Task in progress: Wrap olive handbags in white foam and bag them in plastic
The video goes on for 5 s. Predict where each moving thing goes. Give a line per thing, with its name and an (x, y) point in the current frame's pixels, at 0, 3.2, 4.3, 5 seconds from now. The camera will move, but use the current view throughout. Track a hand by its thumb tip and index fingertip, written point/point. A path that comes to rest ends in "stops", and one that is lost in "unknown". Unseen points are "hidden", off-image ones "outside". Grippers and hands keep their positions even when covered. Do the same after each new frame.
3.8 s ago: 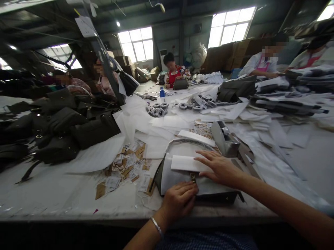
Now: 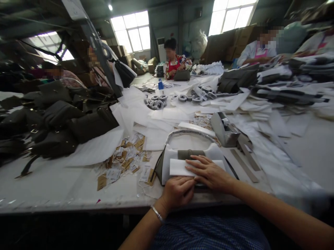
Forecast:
olive handbag with foam wrap: (190, 164) (198, 164) (194, 167) (193, 164)
left hand: (193, 189)/(199, 184) (205, 185)/(206, 167) (201, 196)/(204, 168) (192, 181)/(205, 173)

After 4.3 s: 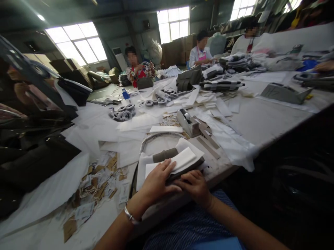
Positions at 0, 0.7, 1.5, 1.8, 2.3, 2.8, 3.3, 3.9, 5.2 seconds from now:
olive handbag with foam wrap: (167, 165) (166, 163) (169, 164) (169, 164) (169, 165) (166, 165) (168, 165) (159, 162) (158, 157)
white foam strip: (171, 163) (171, 165) (172, 164) (172, 164) (172, 166) (168, 167) (171, 166) (155, 165) (152, 163)
left hand: (178, 189)/(175, 163) (169, 179)/(178, 166) (168, 180)/(177, 165) (168, 179)/(178, 165) (165, 180)/(178, 166) (175, 177)/(182, 165) (175, 177)/(183, 166) (171, 177)/(167, 164) (162, 173)/(159, 162)
right hand: (179, 183)/(174, 182) (193, 171)/(184, 166) (207, 168)/(206, 160) (205, 167)/(203, 163) (203, 169)/(200, 157) (193, 170)/(184, 165) (203, 170)/(199, 159) (186, 160)/(184, 153) (212, 119)/(206, 119)

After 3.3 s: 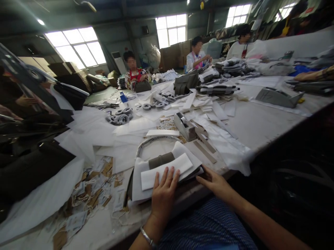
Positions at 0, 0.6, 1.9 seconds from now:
olive handbag with foam wrap: (164, 171) (154, 168) (154, 163)
white foam strip: (166, 172) (150, 171) (147, 169)
left hand: (170, 183)/(178, 172) (166, 183)/(162, 170) (157, 180)/(154, 169)
right hand: (198, 176)/(195, 165) (180, 167)/(179, 159) (208, 123)/(202, 123)

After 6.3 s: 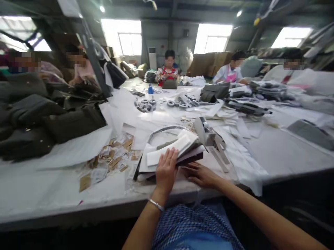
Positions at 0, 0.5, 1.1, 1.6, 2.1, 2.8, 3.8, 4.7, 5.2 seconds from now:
olive handbag with foam wrap: (168, 153) (168, 150) (169, 148) (178, 161) (176, 165) (173, 160) (172, 154) stops
white foam strip: (168, 151) (160, 150) (166, 146) (180, 161) (179, 166) (175, 160) (174, 155) stops
clear plastic strip: (196, 186) (198, 178) (197, 175) (202, 185) (179, 146) (184, 138) (185, 151) (184, 147) (186, 148)
left hand: (173, 164)/(177, 150) (169, 159)/(169, 145) (170, 161)/(172, 148) (183, 172)/(190, 163) (184, 179)/(190, 169) (181, 171)/(186, 162) (192, 165)/(187, 152) (191, 164)/(190, 155) (190, 164)/(190, 156)
right hand: (189, 178)/(182, 169) (200, 156)/(195, 148) (193, 150)/(186, 142) (204, 152)/(201, 151) (175, 142)/(176, 140) (181, 134)/(181, 134) (203, 170)/(188, 160) (181, 151)/(177, 146) (182, 149)/(179, 150)

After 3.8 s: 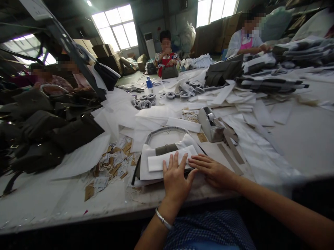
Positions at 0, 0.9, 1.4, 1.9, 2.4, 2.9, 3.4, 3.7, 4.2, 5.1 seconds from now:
olive handbag with foam wrap: (169, 158) (169, 159) (170, 159) (170, 159) (171, 159) (170, 159) (170, 159) (170, 160) (171, 158) (177, 164)
white foam strip: (172, 159) (171, 160) (172, 160) (173, 159) (173, 158) (173, 158) (173, 158) (173, 159) (173, 158) (179, 166)
clear plastic strip: (187, 151) (186, 147) (188, 147) (190, 152) (190, 151) (189, 151) (189, 151) (189, 152) (190, 150) (197, 165)
left hand: (193, 170)/(186, 155) (192, 169)/(191, 158) (191, 168)/(191, 159) (189, 169)/(191, 159) (190, 170)/(191, 159) (190, 170)/(191, 159) (190, 170)/(191, 159) (191, 170)/(191, 159) (190, 170)/(191, 159) (196, 182)/(199, 170)
right hand: (208, 175)/(189, 165) (181, 153)/(176, 148) (182, 150)/(180, 151) (218, 188)/(206, 180) (209, 180)/(197, 179) (213, 193)/(203, 188) (213, 200)/(202, 187) (210, 195)/(204, 190) (206, 188)/(200, 183) (208, 210)/(199, 210)

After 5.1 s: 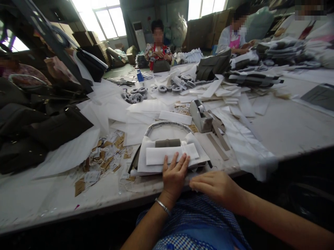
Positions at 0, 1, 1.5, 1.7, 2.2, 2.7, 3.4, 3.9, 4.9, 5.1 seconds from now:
piece of clear tape: hidden hidden hidden hidden (209, 116) (212, 127) (186, 149) (185, 152) hidden hidden
right hand: (197, 188)/(189, 189) (181, 150)/(182, 149) (204, 106)/(203, 109) unknown

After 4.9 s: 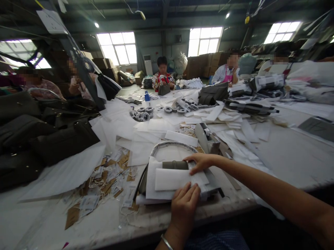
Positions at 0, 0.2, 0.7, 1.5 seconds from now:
olive handbag with foam wrap: (176, 178) (177, 177) (175, 177) (182, 169)
white foam strip: (180, 179) (181, 179) (179, 176) (183, 167)
clear plastic strip: (197, 176) (197, 176) (197, 177) (198, 159)
left hand: (197, 195)/(200, 189) (196, 194)/(200, 189) (192, 200)/(196, 189) (168, 197)/(174, 184)
right hand: (191, 176)/(183, 161) (186, 167)/(183, 162) (207, 192)/(194, 180) (193, 192)/(191, 185)

